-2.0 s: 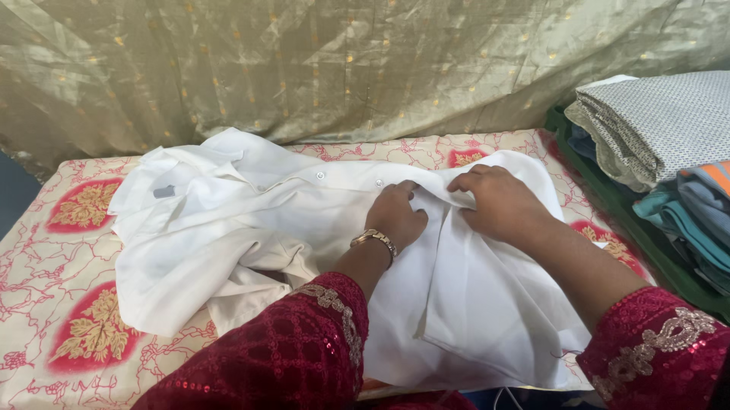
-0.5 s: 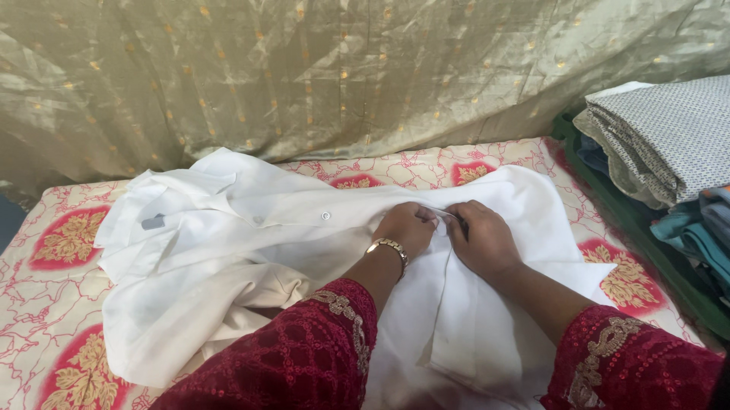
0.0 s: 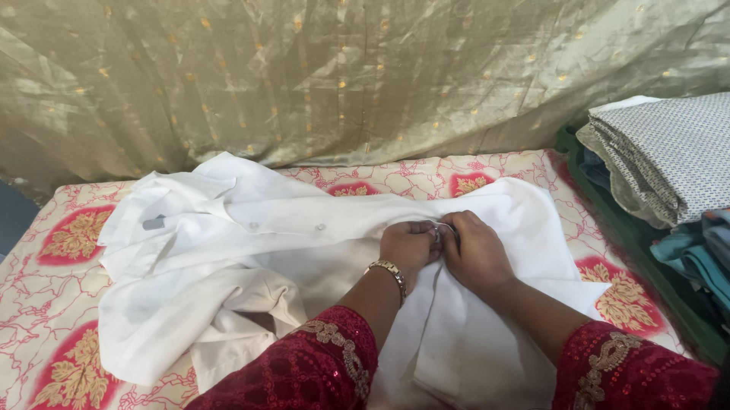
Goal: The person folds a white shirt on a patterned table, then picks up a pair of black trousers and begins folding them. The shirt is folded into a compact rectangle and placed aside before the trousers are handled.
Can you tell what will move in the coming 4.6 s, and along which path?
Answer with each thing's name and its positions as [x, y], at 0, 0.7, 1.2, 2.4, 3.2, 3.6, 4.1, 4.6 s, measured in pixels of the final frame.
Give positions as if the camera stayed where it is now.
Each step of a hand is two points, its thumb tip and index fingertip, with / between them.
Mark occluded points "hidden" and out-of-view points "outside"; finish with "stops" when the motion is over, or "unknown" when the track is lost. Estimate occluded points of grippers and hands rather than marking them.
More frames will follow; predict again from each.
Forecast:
white button-up shirt: [340, 262] [341, 271] [338, 269] [340, 269] [337, 270] [339, 269] [337, 267] [363, 290]
left hand: [433, 229]/[436, 228] [427, 231]/[426, 229] [432, 213]/[426, 229] [420, 226]/[416, 231] [426, 233]/[420, 228] [427, 234]/[422, 227] [421, 234]/[398, 214] [378, 249]/[354, 217]
right hand: [442, 229]/[445, 225] [437, 240]/[437, 225] [440, 244]/[439, 229] [438, 249]/[435, 227] [436, 238]/[438, 232] [435, 238]/[437, 231] [432, 240]/[441, 232] [509, 249]/[501, 227]

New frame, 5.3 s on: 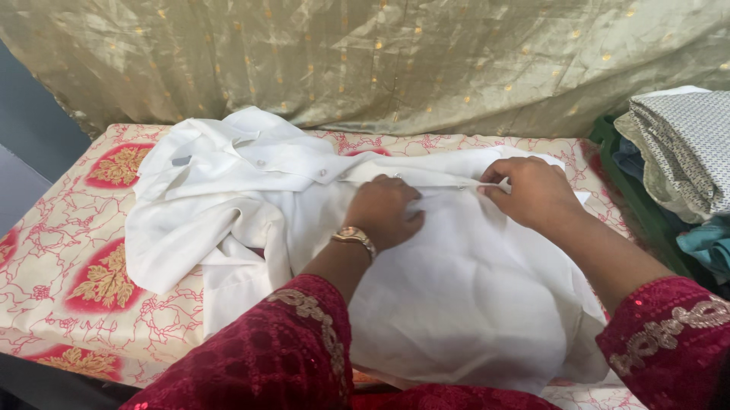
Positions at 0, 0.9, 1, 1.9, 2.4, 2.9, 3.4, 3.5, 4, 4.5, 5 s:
white button-up shirt: [382, 256] [356, 228] [356, 226] [358, 225] [358, 226] [358, 226] [358, 227] [357, 227] [359, 227] stops
left hand: [423, 217]/[415, 199] [457, 210]/[456, 207] [456, 213]/[455, 209] [459, 207]/[453, 208] [459, 206]/[454, 210] [468, 199]/[456, 215] [457, 201]/[450, 209] [457, 202]/[449, 209] [461, 206]/[447, 212] [453, 214]/[443, 207] [453, 209]/[437, 180]
right hand: [481, 193]/[490, 183] [474, 205]/[471, 197] [469, 210]/[469, 202] [468, 211]/[471, 204] [466, 210]/[471, 205] [464, 216]/[475, 215] [467, 208]/[471, 202] [469, 207]/[474, 203] [478, 201]/[480, 200] [497, 217]/[518, 209] [510, 215]/[573, 159]

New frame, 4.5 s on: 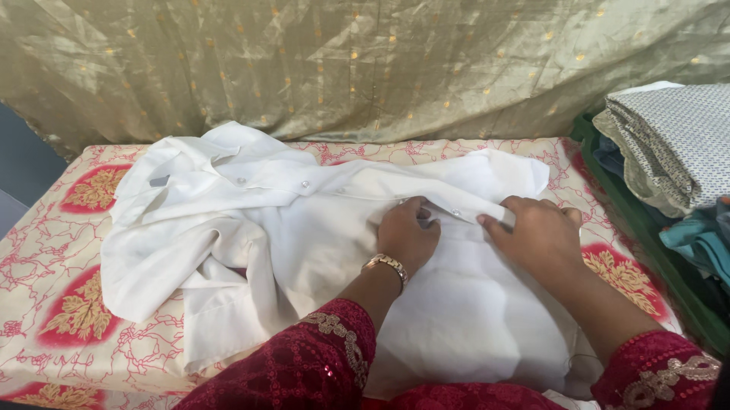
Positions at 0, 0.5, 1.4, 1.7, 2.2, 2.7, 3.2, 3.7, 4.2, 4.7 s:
white button-up shirt: [344, 241] [349, 239] [359, 247] [362, 243] [364, 247] [368, 241] [371, 236] stops
left hand: [439, 223]/[428, 217] [437, 219]/[419, 190] [352, 216]/[345, 193] [365, 175]/[347, 173] [339, 204]/[337, 170] [309, 204]/[303, 183] [329, 151]/[324, 133] [344, 142]/[331, 128] [362, 195]/[344, 154] [344, 186]/[326, 166]
right hand: [483, 225]/[504, 215] [497, 220]/[558, 160] [501, 200]/[519, 180] [523, 164]/[558, 142] [464, 214]/[479, 177] [506, 173]/[507, 166] [507, 183]/[520, 151] [486, 210]/[496, 157] [474, 212]/[517, 146] [498, 218]/[483, 191]

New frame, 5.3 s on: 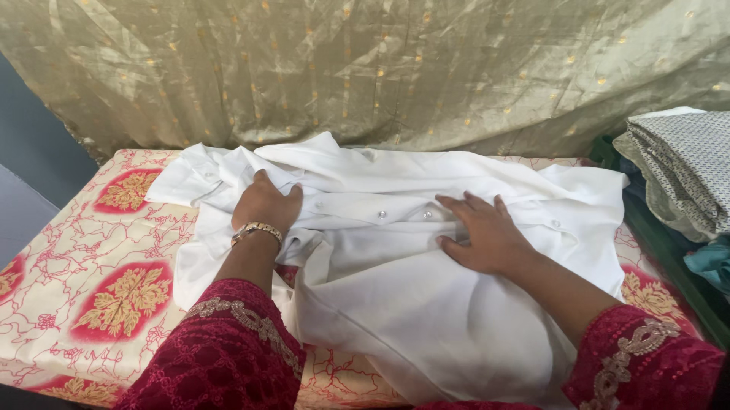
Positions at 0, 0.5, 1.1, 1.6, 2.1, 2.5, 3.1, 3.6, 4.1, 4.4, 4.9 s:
white button-up shirt: [394, 245] [388, 246] [395, 254] [397, 235] [397, 255] [396, 253] [398, 236] [401, 238] [397, 232] [400, 231] [399, 238]
left hand: [299, 187]/[264, 180] [306, 181]/[286, 136] [303, 198]/[293, 187] [287, 97]/[280, 100] [343, 163]/[348, 197] [320, 131]/[327, 136] [296, 133]/[283, 106] [326, 199]/[309, 181] [344, 165]/[335, 143] [375, 214]/[359, 210] [366, 228]/[355, 220]
right hand: [452, 237]/[448, 203] [455, 202]/[462, 203] [470, 196]/[483, 172] [484, 146]/[491, 137] [465, 170]/[477, 185] [454, 218]/[483, 230] [480, 182]/[500, 175] [496, 184]/[518, 176] [460, 190]/[479, 144] [463, 237]/[471, 225] [427, 271]/[439, 253]

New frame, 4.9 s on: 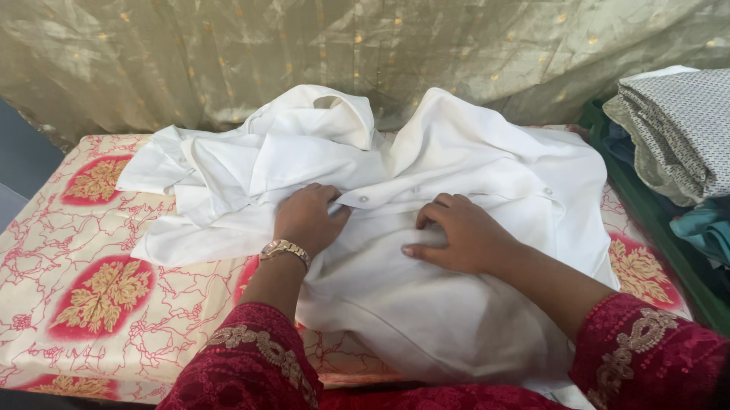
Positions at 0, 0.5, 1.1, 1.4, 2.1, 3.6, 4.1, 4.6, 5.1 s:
white button-up shirt: [384, 216] [381, 216] [366, 206] [355, 195] [342, 183] [361, 235] [383, 223] [372, 208] [375, 211]
left hand: [350, 208]/[339, 200] [332, 225]/[310, 204] [270, 232]/[273, 209] [297, 229]/[271, 173] [223, 177]/[214, 156] [309, 208]/[304, 174] [342, 206]/[328, 172] [307, 179]/[289, 155] [315, 153]/[306, 143]
right hand: [415, 250]/[426, 230] [438, 212]/[448, 208] [398, 254]/[410, 237] [431, 194]/[432, 190] [412, 186]/[435, 191] [455, 239]/[487, 198] [468, 234]/[495, 200] [458, 214]/[477, 182] [484, 185]/[507, 184]

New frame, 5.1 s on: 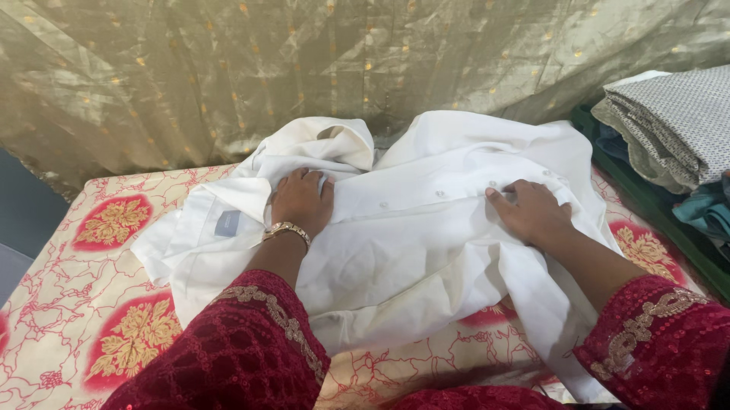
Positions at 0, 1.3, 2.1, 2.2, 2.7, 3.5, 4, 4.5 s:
white button-up shirt: [394, 230] [389, 223] [375, 227] [374, 209] [388, 212] [395, 218] stops
left hand: [333, 180]/[321, 173] [313, 186]/[292, 143] [300, 168]/[286, 164] [294, 156]/[277, 146] [375, 211]/[328, 170] [380, 228]/[341, 198] stops
right hand: [490, 197]/[509, 194] [480, 189]/[499, 173] [454, 150]/[463, 151] [449, 140]/[461, 129] [439, 203]/[465, 157] [451, 217]/[476, 183] stops

